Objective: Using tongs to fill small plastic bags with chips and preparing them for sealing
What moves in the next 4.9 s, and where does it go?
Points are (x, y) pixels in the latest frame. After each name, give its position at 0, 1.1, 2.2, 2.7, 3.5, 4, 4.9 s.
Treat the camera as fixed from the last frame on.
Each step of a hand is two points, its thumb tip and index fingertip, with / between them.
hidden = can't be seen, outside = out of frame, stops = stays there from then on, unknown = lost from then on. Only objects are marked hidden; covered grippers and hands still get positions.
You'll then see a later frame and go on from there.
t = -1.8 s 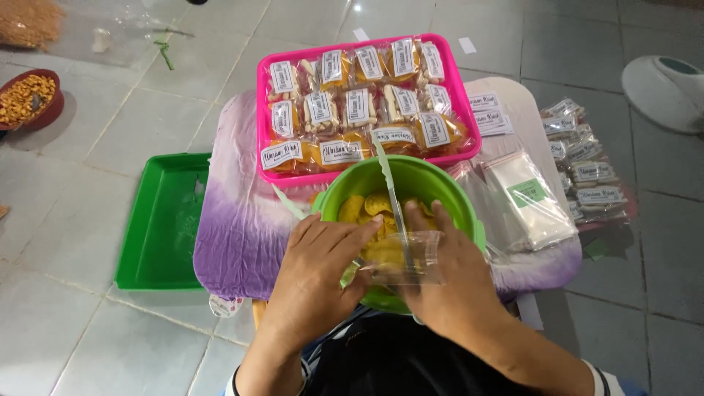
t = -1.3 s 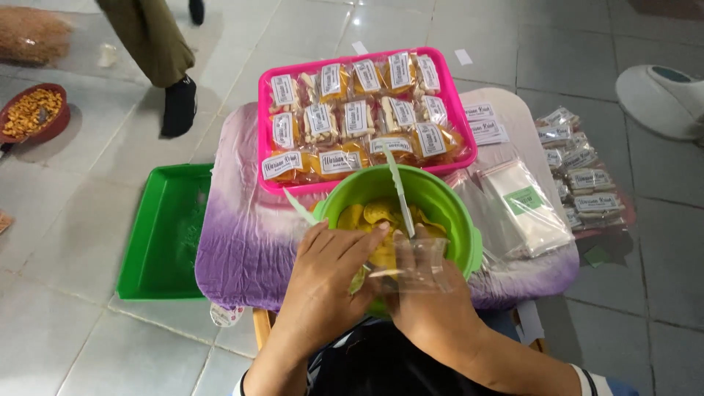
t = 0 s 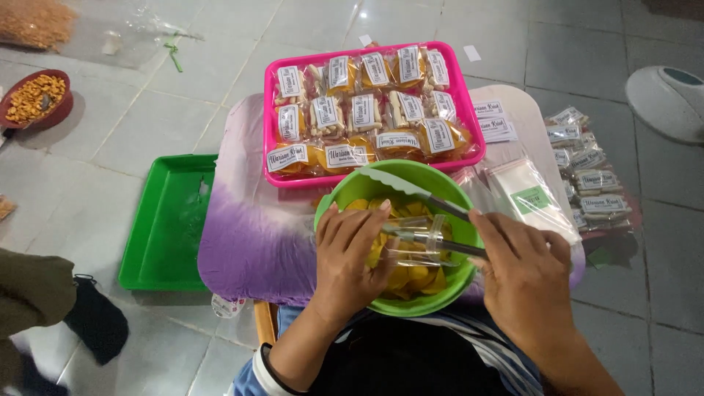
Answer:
metal tongs with pale green tips: (445, 225) (509, 235) (501, 243) (491, 236) (490, 208) (467, 228) (497, 202)
small clear plastic bag: (412, 241) (379, 195) stops
left hand: (391, 236)/(388, 207) (368, 217)/(354, 185) stops
right hand: (491, 262)/(473, 216) (597, 258)/(557, 213) (585, 262)/(552, 220) (565, 243)/(529, 221) (547, 208)/(532, 193) (525, 227)/(501, 217) (576, 218)/(553, 186)

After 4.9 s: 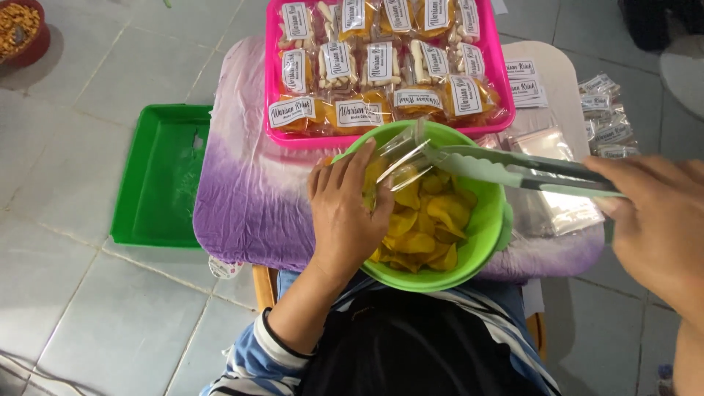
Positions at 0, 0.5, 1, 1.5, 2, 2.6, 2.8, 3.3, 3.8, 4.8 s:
metal tongs with pale green tips: (528, 173) (521, 190) (499, 171) (493, 197) (500, 177) (504, 157) (503, 151) (512, 165) (513, 164) (529, 159)
small clear plastic bag: (400, 161) (403, 156) (404, 153) (406, 154) (407, 153) (407, 152) (408, 151) (408, 152) (401, 150) (380, 155)
left hand: (386, 180)/(371, 142) (383, 180)/(368, 140) (382, 184)/(369, 142) (385, 183)/(371, 142) (386, 181)/(372, 142) (388, 179)/(372, 139) (389, 179)/(373, 140) (390, 180)/(371, 139) (385, 178)/(367, 137) (363, 173)/(339, 136)
right hand: (612, 195)/(591, 158) (617, 224)/(583, 181) (572, 185)/(527, 146) (566, 248)/(524, 180) (576, 201)/(535, 160) (567, 148)/(540, 136) (584, 157)/(542, 134) (615, 169)/(560, 139) (582, 168)/(558, 144) (635, 166)/(582, 136)

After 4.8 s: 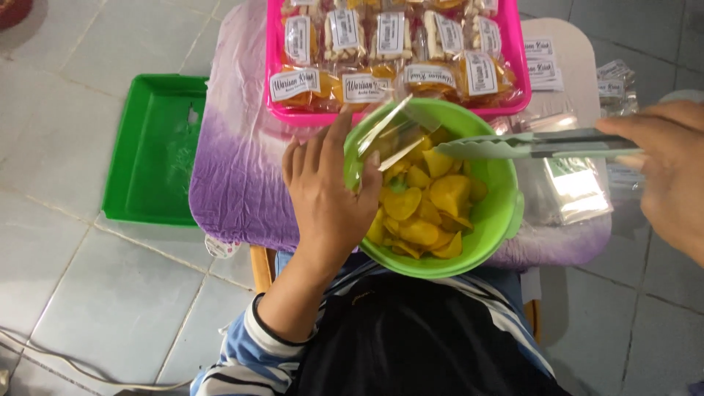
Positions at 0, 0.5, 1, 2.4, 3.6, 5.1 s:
metal tongs with pale green tips: (544, 144) (567, 159) (593, 175) (560, 212) (530, 231) (530, 143)
small clear plastic bag: (391, 134) (395, 135) (413, 159) (430, 202) (401, 224) (408, 121)
yellow chip: (440, 161) (434, 163) (429, 165) hidden hidden (381, 121)
left hand: (371, 153)/(347, 111) (379, 162)/(355, 116) (394, 172)/(385, 127) (402, 206)/(454, 165) (399, 246)/(433, 169) (379, 119)/(351, 70)

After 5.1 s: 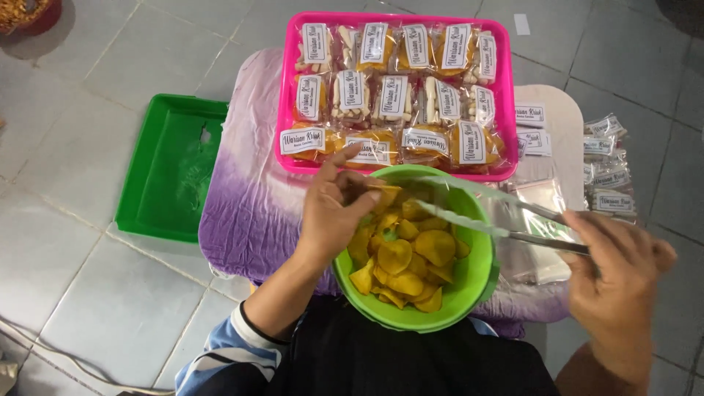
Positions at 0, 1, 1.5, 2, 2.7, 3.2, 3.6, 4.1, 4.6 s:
metal tongs with pale green tips: (517, 220) (526, 214) (531, 211) (505, 213) (540, 243) (446, 240) (456, 248) (459, 238) (597, 171)
small clear plastic bag: (407, 198) (413, 192) (411, 201) (413, 200) (393, 161) stops
yellow chip: (383, 196) (397, 196) (397, 201) (393, 207) (370, 182) stops
left hand: (381, 194)/(360, 147) (387, 192)/(370, 153) (399, 201)/(390, 163) (402, 213)/(397, 160) (365, 173)/(339, 140) stops

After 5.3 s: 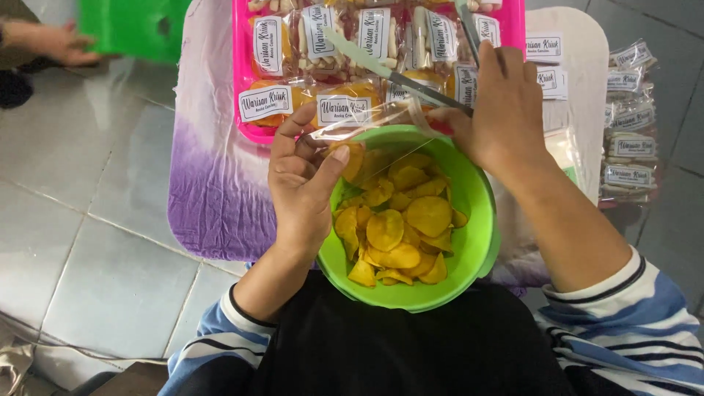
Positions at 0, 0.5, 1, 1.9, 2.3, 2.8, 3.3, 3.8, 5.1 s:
small bunch of white printed labels: (552, 82) (546, 81) (547, 78) (589, 86) (537, 74) (537, 80) (543, 85) (544, 86) (543, 102)
right hand: (437, 110)/(484, 47) (532, 115)/(538, 102) (521, 117)/(510, 102) (596, 80)/(593, 71) (530, 85)/(523, 62) (536, 95)/(530, 73) (536, 95)/(535, 99) (575, 106)/(542, 83) (572, 58)/(576, 30)

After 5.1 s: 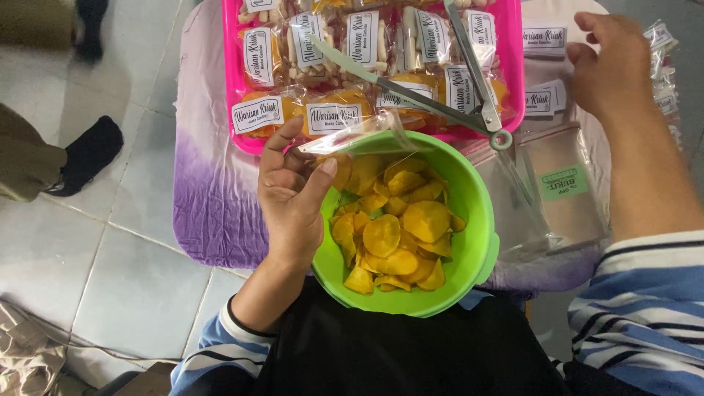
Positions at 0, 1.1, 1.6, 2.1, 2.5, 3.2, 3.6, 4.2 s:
small clear plastic bag: (359, 143) (357, 145) (358, 145) (359, 149) (357, 147) (369, 154) (395, 179) (370, 164)
pack of clear bags with green label: (563, 185) (568, 181) (571, 80) (610, 68) (581, 83) (556, 80) stops
yellow chip: (337, 171) (336, 171) (337, 172) (337, 175) (337, 173) (340, 175) (363, 192) (339, 176)
left hand: (331, 164)/(297, 123) (331, 165)/(299, 124) (332, 165)/(297, 125) (332, 167)/(296, 126) (332, 166)/(298, 125) (335, 171)/(302, 126) (362, 191)/(334, 138) (332, 178)/(297, 133)
right hand: (577, 49)/(580, 20) (607, 161)/(605, 151) (593, 56)/(600, 57) (652, 49)/(663, 28) (612, 59)/(624, 52) (627, 103)/(630, 87) (478, 218)/(489, 186) (454, 138)/(475, 75)

